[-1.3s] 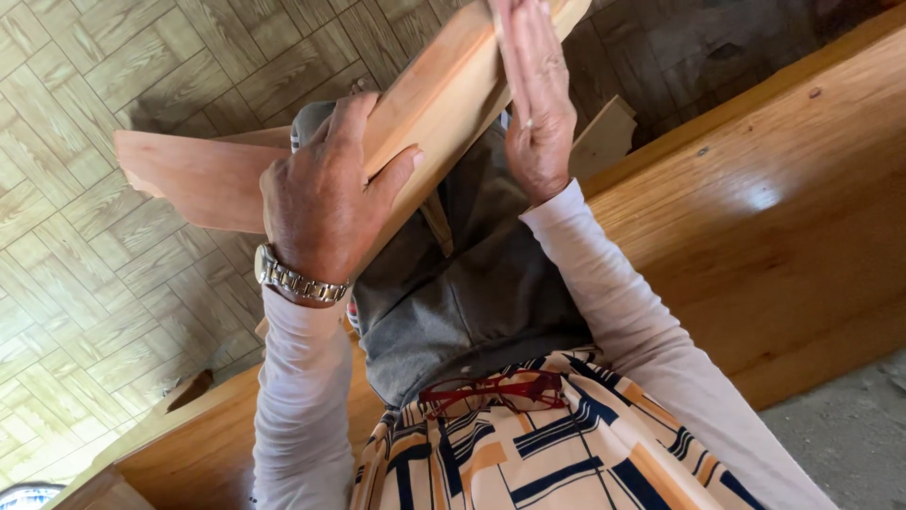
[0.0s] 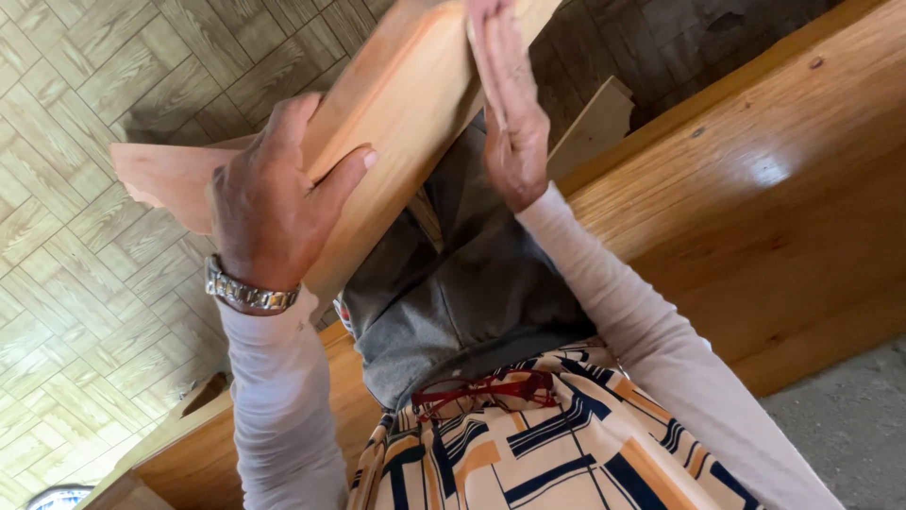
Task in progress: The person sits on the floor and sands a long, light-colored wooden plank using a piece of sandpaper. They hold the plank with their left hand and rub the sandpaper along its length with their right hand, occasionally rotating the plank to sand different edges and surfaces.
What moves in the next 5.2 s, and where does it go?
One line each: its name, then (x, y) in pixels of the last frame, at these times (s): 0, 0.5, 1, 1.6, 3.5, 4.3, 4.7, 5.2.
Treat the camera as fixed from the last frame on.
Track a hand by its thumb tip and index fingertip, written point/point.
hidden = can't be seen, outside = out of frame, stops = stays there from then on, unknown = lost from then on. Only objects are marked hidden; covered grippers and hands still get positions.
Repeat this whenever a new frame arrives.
long light-colored wooden plank: (389, 149) (372, 154) (356, 157) (366, 151) (357, 184) (354, 187) (351, 191) (335, 200)
pinkish-red piece of sandpaper: (484, 42) (461, 43) (440, 54) (471, 30) (474, 37) (452, 41) (443, 54) (485, 73)
left hand: (367, 151)/(314, 107) (346, 150)/(292, 104) (331, 128)/(275, 84) (333, 131)/(275, 83) (365, 169)/(313, 116) (378, 177)/(324, 129) (376, 177)/(324, 128) (341, 192)/(292, 142)
right hand: (502, 59)/(490, 10) (487, 80)/(473, 25) (456, 83)/(445, 38) (505, 64)/(470, 16) (481, 85)/(467, 16) (469, 76)/(442, 25) (467, 93)/(444, 39) (502, 114)/(495, 67)

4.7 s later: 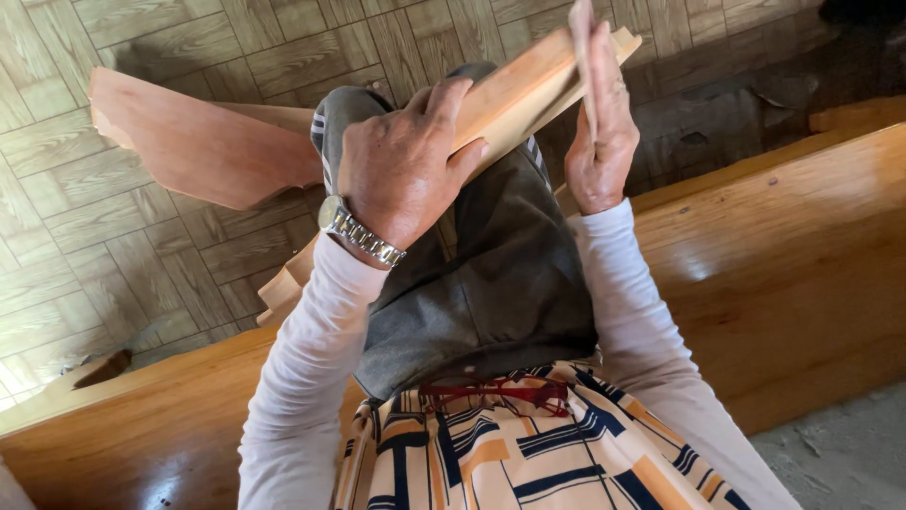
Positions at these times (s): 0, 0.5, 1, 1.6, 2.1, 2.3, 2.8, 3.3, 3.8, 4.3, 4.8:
long light-colored wooden plank: (456, 153) (450, 154) (438, 151) (425, 158) (411, 158) (420, 165) (477, 197) (507, 197) (504, 198) (509, 191) (508, 190)
pinkish-red piece of sandpaper: (583, 60) (584, 93) (581, 49) (453, 94) (425, 118) (509, 73) (568, 118) (586, 144) (579, 125) (575, 122) (555, 133)
left hand: (480, 148)/(460, 88) (456, 149)/(437, 89) (423, 171)/(389, 124) (409, 187)/(360, 151) (412, 185)/(366, 149) (416, 196)/(377, 160) (480, 225)/(462, 188) (513, 222)/(513, 185) (515, 226)/(515, 183) (533, 212)/(521, 180) (537, 202)/(518, 159)
right hand: (584, 99)/(595, 47) (585, 132)/(597, 90) (573, 92)/(588, 37) (488, 180)/(479, 82) (430, 201)/(434, 126) (496, 168)/(514, 85) (599, 125)/(595, 110) (589, 198)/(600, 163) (627, 181)/(611, 130) (617, 205)/(602, 127) (597, 154)/(587, 127)

